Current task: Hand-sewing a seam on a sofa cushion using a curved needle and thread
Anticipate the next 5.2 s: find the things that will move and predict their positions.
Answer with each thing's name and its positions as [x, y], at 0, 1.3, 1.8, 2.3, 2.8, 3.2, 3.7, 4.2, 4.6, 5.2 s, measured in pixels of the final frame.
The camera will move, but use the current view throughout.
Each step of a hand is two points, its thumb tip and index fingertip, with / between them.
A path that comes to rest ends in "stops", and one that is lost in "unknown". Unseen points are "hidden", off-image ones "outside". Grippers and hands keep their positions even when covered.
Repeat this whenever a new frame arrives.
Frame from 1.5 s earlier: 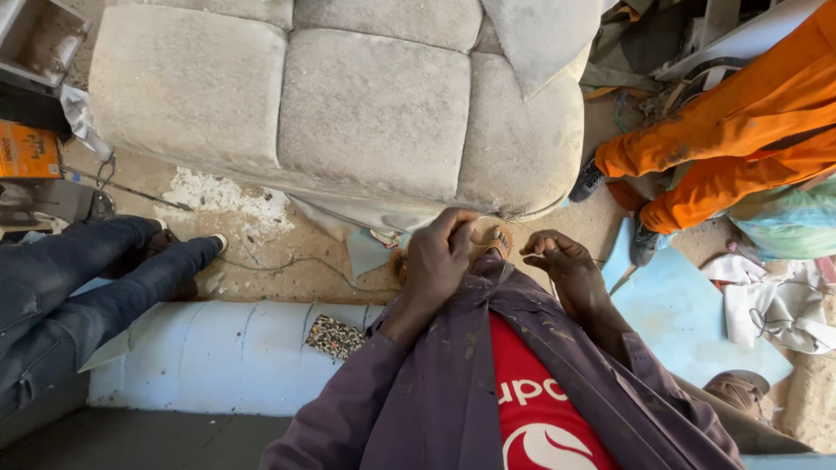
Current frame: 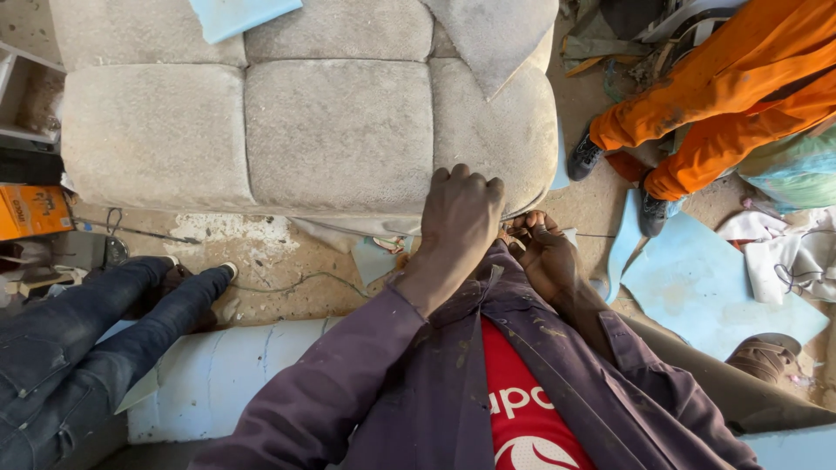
yellow thread: hidden hidden hidden [490, 227] [500, 237] [499, 242] hidden hidden hidden hidden
left hand: [485, 199]/[487, 204] [486, 208]/[476, 214] [477, 228]/[468, 229] [503, 230]/[483, 233] [476, 228]/[473, 227] [479, 229]/[473, 227] [484, 225]/[470, 225] [526, 239]/[519, 238] [525, 248]/[515, 254] [423, 269]/[439, 276]
right hand: [539, 215]/[528, 223] [536, 209]/[523, 220] [537, 215]/[523, 224] [512, 255]/[482, 241] [525, 238]/[521, 236] [521, 276]/[520, 274] [502, 242]/[501, 231] [507, 261]/[517, 274] [510, 262]/[523, 273] [490, 242]/[485, 229]

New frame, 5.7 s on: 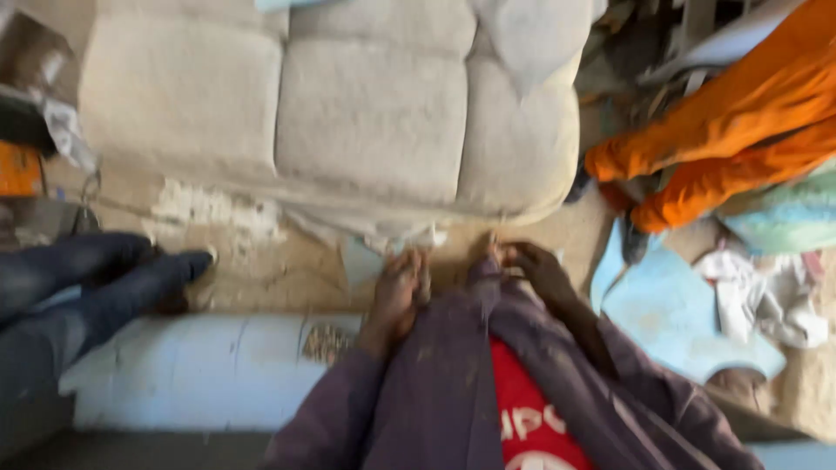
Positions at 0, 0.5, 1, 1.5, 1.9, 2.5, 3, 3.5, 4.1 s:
curved metal needle: hidden hidden hidden [463, 243] [453, 201] [472, 180] [481, 203] [532, 229] [476, 174]
yellow thread: hidden hidden hidden [491, 272] hidden hidden hidden [487, 236] [454, 210]
left hand: [420, 251]/[424, 257] [477, 234]/[486, 238] [488, 239]/[498, 242] [455, 219]/[471, 219] [463, 218]/[477, 220] [475, 202]/[485, 211] [478, 226]/[484, 239] [522, 211]/[527, 210] [457, 166]/[450, 168]
right hand: [502, 248]/[501, 242] [480, 263]/[488, 245] [486, 264]/[487, 256] [518, 299]/[518, 275] [505, 230]/[496, 218] [483, 242]/[486, 219] [483, 233]/[477, 228] [491, 232]/[485, 228] [484, 226]/[479, 222]

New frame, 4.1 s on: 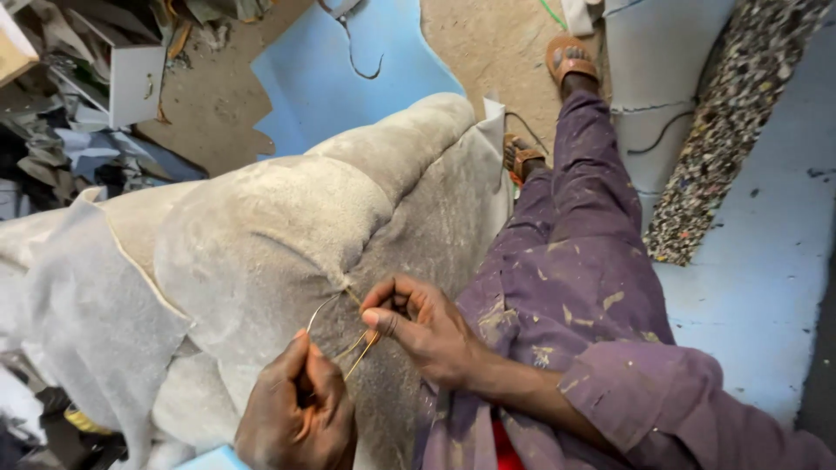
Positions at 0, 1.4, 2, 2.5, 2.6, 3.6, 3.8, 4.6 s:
curved metal needle: [317, 309] [339, 293] [366, 279] [375, 274] [378, 273] [377, 266] hidden hidden
yellow thread: [361, 352] [349, 303] [351, 304] [375, 303] [379, 297] [372, 278] [372, 274] [373, 254]
left hand: [314, 348]/[310, 382] [333, 321]/[334, 299] [345, 307]/[341, 307] [371, 269]/[346, 269] [360, 277]/[353, 280] [350, 281]/[364, 278] [382, 253]/[384, 265] [337, 198]/[353, 202]
right hand: [363, 316]/[365, 312] [353, 328]/[353, 320] [374, 279]/[367, 263] [390, 270]/[395, 272] [393, 270]/[398, 272] [378, 272]/[391, 268] [395, 268]/[405, 270] [410, 213]/[405, 242]

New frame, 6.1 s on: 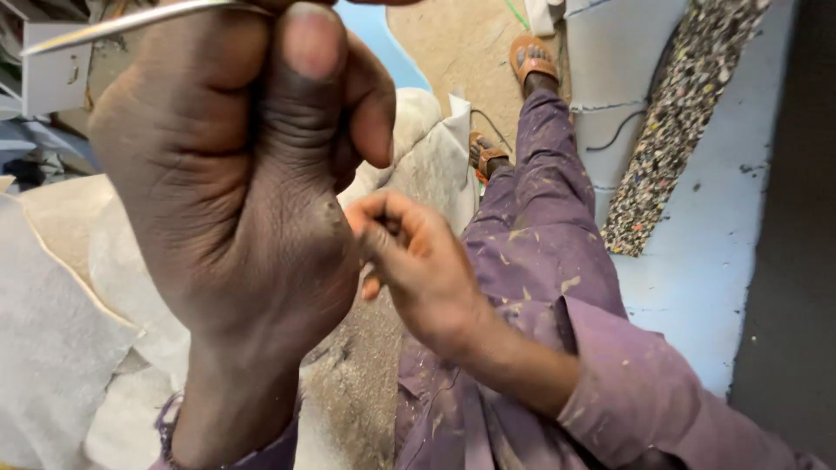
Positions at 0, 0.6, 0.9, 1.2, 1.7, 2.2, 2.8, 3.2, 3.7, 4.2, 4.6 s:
curved metal needle: [137, 20] [240, 234] [287, 333] [323, 409] [336, 282] [310, 280] [301, 278] [303, 282] [306, 286] [314, 285] [321, 285]
yellow thread: hidden [296, 212] [369, 268] [426, 312] [380, 323] [383, 315] [376, 328] [362, 321] [357, 325] [351, 320] [350, 351]
left hand: [316, 153]/[323, 135] [231, 83]/[230, 53] [306, 213]/[329, 174] [381, 391]/[439, 340] [302, 311]/[300, 311] [300, 318]/[300, 306] [295, 303]/[292, 303] [312, 297]/[313, 289] [305, 323]/[298, 327] [338, 299]/[327, 287] [310, 315]/[317, 303]
right hand: [349, 226]/[344, 230] [270, 126]/[267, 112] [353, 231]/[312, 281] [384, 249]/[356, 274] [387, 248]/[376, 261] [386, 276]/[379, 290] [389, 294]/[381, 307] [372, 323]/[366, 333] [361, 327]/[358, 334] [360, 336]/[350, 340] [360, 357]/[378, 368]

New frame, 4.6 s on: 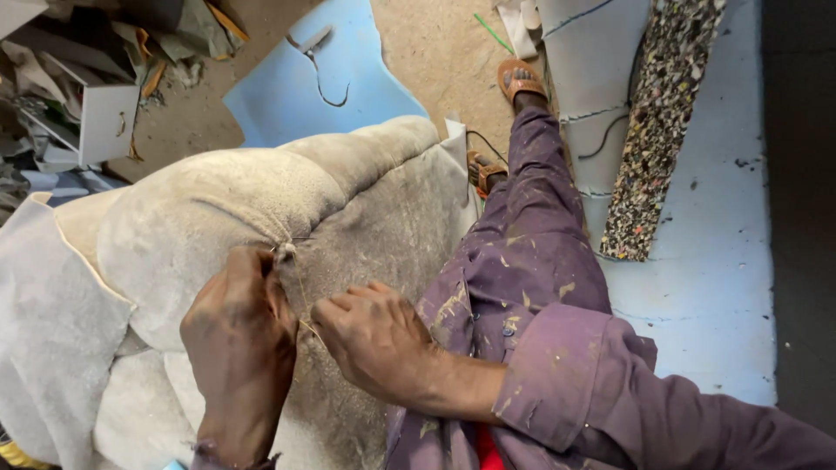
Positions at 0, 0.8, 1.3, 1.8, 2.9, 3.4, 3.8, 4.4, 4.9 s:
curved metal needle: [276, 252] [292, 246] [303, 242] [322, 227] hidden hidden [425, 267] [400, 258] [378, 232]
yellow thread: [304, 313] [314, 260] [309, 270] [321, 253] hidden [296, 249] [316, 225] [343, 239] [329, 254]
left hand: [266, 279]/[271, 267] [281, 262]/[271, 279] [280, 274]/[280, 251] [270, 251]/[274, 266] [328, 224]/[328, 234] [360, 182]/[377, 181] [393, 261]/[411, 267] [366, 257]/[381, 257] [339, 230]/[362, 235]
right hand: [315, 320]/[333, 333] [333, 226]/[326, 230] [357, 251]/[356, 250] [380, 303]/[371, 314] [356, 238]/[378, 249] [396, 203]/[372, 225] [357, 203]/[347, 224] [334, 160]/[333, 187] [323, 165]/[320, 192]

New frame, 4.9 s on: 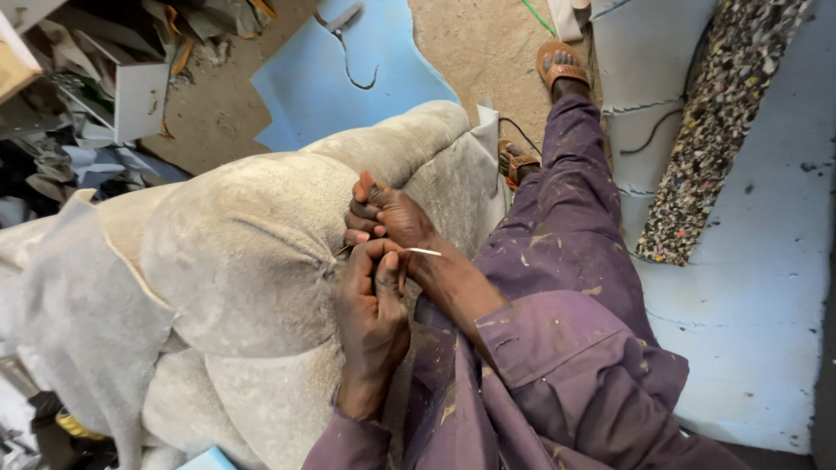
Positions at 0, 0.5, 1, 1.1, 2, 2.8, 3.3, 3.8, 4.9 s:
curved metal needle: [419, 251] [336, 255] [309, 259] [310, 257] [316, 267] [301, 260] [319, 268] hidden hidden
yellow thread: [369, 272] [354, 289] [360, 296] [361, 295] [372, 283] [333, 302] [343, 297] [357, 279] [324, 314]
left hand: [380, 248]/[402, 252] [304, 292]/[306, 285] [292, 287]/[297, 282] [285, 290]/[295, 292] [338, 295]/[313, 263] [283, 284]/[284, 301] [319, 291]/[307, 293] [326, 276]/[339, 238] [360, 232]/[342, 254]
right hand: [360, 169]/[356, 197] [392, 198]/[372, 214] [384, 239]/[368, 256] [387, 237]/[369, 256] [394, 246]/[375, 267] [387, 250]/[371, 272] [393, 253]/[375, 273] [381, 325]/[365, 343] [344, 364]/[334, 357]

